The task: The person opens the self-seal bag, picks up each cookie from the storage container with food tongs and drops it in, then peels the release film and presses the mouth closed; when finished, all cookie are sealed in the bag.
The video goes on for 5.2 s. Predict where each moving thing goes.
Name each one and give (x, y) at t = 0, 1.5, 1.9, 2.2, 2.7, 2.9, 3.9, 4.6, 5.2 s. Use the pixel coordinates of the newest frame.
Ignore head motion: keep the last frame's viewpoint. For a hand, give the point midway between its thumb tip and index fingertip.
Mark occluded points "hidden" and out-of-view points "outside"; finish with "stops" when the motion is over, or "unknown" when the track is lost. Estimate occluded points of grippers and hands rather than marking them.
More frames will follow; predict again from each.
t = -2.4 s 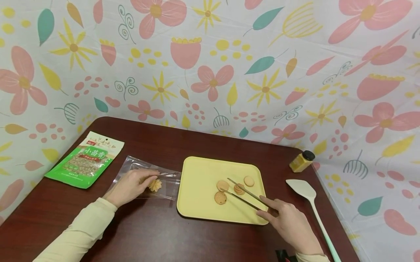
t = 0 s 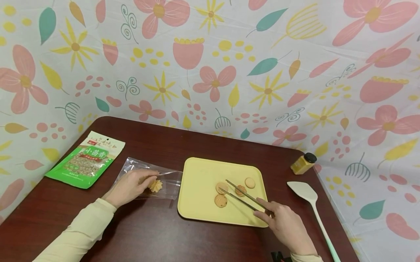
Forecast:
metal food tongs: (247, 201) (239, 197) (226, 193) (212, 191) (197, 192) (194, 191) (180, 189) (176, 187) (173, 187)
plain golden round cookie: (222, 188) (216, 183) (201, 179) (188, 179) (172, 183) (169, 182) (155, 182) (152, 182) (151, 183)
right hand: (260, 206) (254, 203) (240, 199) (228, 198) (212, 197) (209, 196) (195, 193) (189, 191) (186, 190)

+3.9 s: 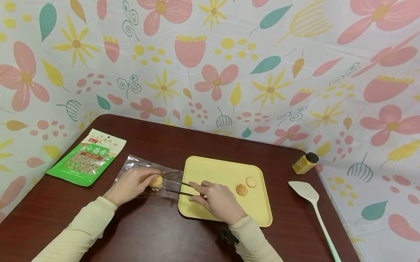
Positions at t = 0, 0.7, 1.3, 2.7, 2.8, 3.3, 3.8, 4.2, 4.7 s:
metal food tongs: (181, 188) (177, 186) (174, 186) (172, 186) (172, 186) (172, 186) (173, 187) (177, 187) (189, 189)
right hand: (195, 192) (190, 190) (187, 189) (183, 189) (183, 189) (183, 190) (186, 190) (191, 192) (202, 193)

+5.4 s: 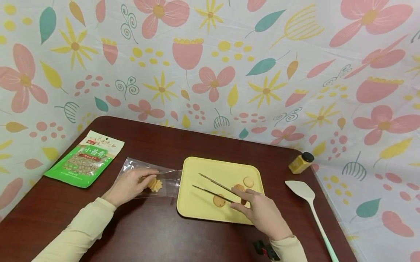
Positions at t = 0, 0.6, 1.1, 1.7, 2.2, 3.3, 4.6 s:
metal food tongs: (222, 192) (245, 204) (245, 209) (242, 209) (241, 209) (233, 201) (199, 190)
round cookie with dark specks: (219, 200) (219, 200) (219, 200) (219, 199) (219, 199) (209, 191) (176, 184)
right hand: (237, 198) (260, 211) (259, 215) (257, 215) (257, 216) (247, 208) (214, 196)

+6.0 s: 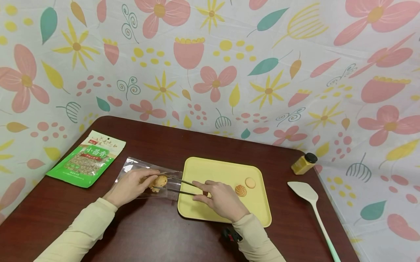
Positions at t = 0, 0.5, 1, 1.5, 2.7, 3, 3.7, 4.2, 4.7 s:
metal food tongs: (184, 187) (183, 187) (181, 186) (180, 185) (178, 185) (180, 187) (191, 188) (207, 189) (229, 188)
right hand: (199, 191) (198, 190) (196, 188) (195, 188) (193, 189) (195, 190) (207, 193) (223, 194) (245, 195)

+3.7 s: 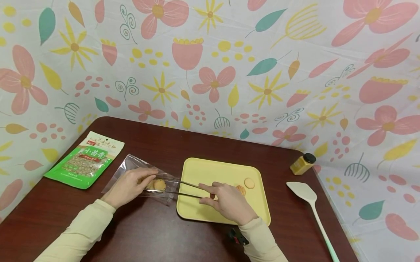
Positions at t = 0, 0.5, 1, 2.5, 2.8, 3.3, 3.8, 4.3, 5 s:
metal food tongs: (190, 189) (206, 189) (228, 189) (269, 202) (269, 202) (268, 202) (268, 202) (268, 202) (264, 196)
right hand: (205, 194) (222, 195) (244, 195) (285, 209) (285, 208) (284, 208) (283, 211) (283, 210) (280, 206)

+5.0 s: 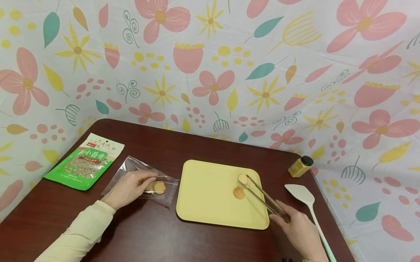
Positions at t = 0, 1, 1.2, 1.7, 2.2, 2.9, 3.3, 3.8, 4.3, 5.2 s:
metal food tongs: (262, 197) (229, 195) (222, 195) (209, 197) (202, 197) (194, 193) (190, 191) (187, 190) (182, 190) (179, 192)
small pale round cookie: (243, 179) (205, 180) (197, 181) (182, 185) (175, 186) (167, 183) (163, 182) (160, 181) (155, 184) (151, 188)
right hand: (278, 207) (246, 204) (239, 204) (226, 203) (219, 202) (210, 198) (207, 196) (204, 195) (199, 195) (195, 197)

